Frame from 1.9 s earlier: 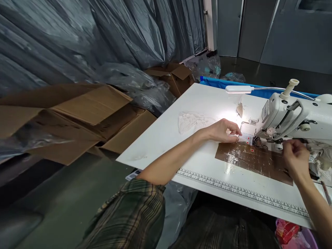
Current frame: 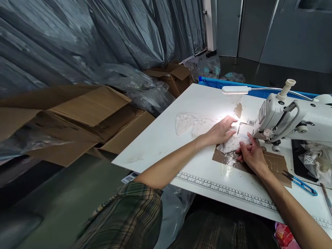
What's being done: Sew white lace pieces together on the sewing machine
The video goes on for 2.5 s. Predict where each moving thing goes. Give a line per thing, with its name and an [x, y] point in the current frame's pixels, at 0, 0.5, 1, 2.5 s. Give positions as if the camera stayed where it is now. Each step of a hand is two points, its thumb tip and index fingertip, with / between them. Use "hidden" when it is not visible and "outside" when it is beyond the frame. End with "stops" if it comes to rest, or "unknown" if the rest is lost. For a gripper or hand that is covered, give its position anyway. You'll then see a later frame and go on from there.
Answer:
left hand: [235, 131]/[237, 125] [250, 150]/[249, 156] outside outside
right hand: [239, 141]/[243, 135] [295, 170]/[284, 163] outside outside

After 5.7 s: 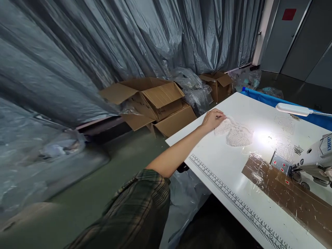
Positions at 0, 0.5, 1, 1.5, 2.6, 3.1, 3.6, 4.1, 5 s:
white lace piece: [224, 124] [224, 124] [263, 169] [286, 193] [271, 184] [270, 179] stops
left hand: [225, 117]/[226, 118] [226, 116]/[227, 117] [266, 194]/[272, 194] [274, 189]/[274, 177] [273, 180]/[275, 166] [270, 174]/[271, 159] [271, 174]/[270, 159] [273, 176]/[271, 160] [269, 171]/[273, 159]

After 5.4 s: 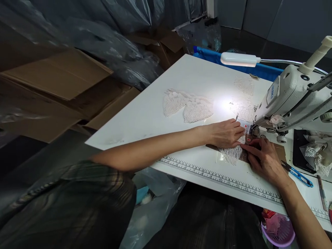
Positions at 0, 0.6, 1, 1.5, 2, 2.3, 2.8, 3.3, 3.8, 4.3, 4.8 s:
white lace piece: [233, 147] [238, 145] [240, 145] [240, 145] [240, 145] [242, 143] [245, 140] [246, 136] [246, 139] [246, 136] [246, 134]
left hand: [241, 143]/[240, 137] [245, 141]/[249, 134] [245, 141]/[250, 135] [246, 140]/[248, 136] [244, 143]/[247, 140] [245, 142]/[246, 137] [248, 137]/[250, 130] [243, 142]/[244, 141] [246, 137]/[244, 140] [244, 142]/[242, 146] [245, 145]/[241, 147]
right hand: [249, 152]/[238, 144] [252, 151]/[243, 143] [252, 150]/[243, 143] [253, 148]/[244, 143] [252, 149]/[244, 141] [252, 146]/[247, 137] [255, 144]/[252, 133] [263, 143]/[261, 135] [263, 143]/[258, 138] [256, 151]/[246, 147] [256, 148]/[248, 138]

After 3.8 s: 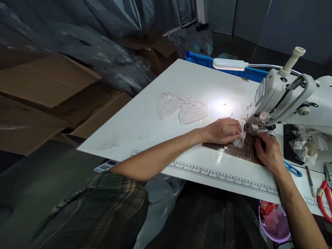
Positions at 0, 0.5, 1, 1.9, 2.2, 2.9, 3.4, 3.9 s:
white lace piece: [240, 137] [240, 134] [240, 133] [238, 122] [238, 120] [238, 117] [237, 113] [237, 110]
left hand: [239, 135]/[238, 138] [239, 140]/[236, 144] [240, 142]/[236, 145] [237, 144]/[238, 141] [237, 144]/[239, 140] [238, 143]/[240, 134] [238, 143]/[242, 131] [239, 141]/[246, 126]
right hand: [256, 140]/[251, 136] [250, 148]/[240, 145] [250, 145]/[242, 136] [249, 142]/[242, 133] [250, 142]/[241, 134] [250, 143]/[243, 134] [259, 129]/[256, 139] [254, 139]/[251, 135]

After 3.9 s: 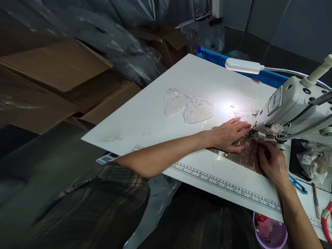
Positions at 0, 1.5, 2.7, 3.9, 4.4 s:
white lace piece: hidden [195, 109] [251, 156] [232, 149] [232, 149]
left hand: [244, 147]/[253, 132] [203, 108]/[198, 114] [238, 157]/[242, 151] [232, 142]/[230, 127] [231, 142]/[229, 127]
right hand: [260, 147]/[256, 142] [258, 150]/[256, 144] [263, 150]/[269, 156] [251, 150]/[245, 139] [250, 155]/[242, 144]

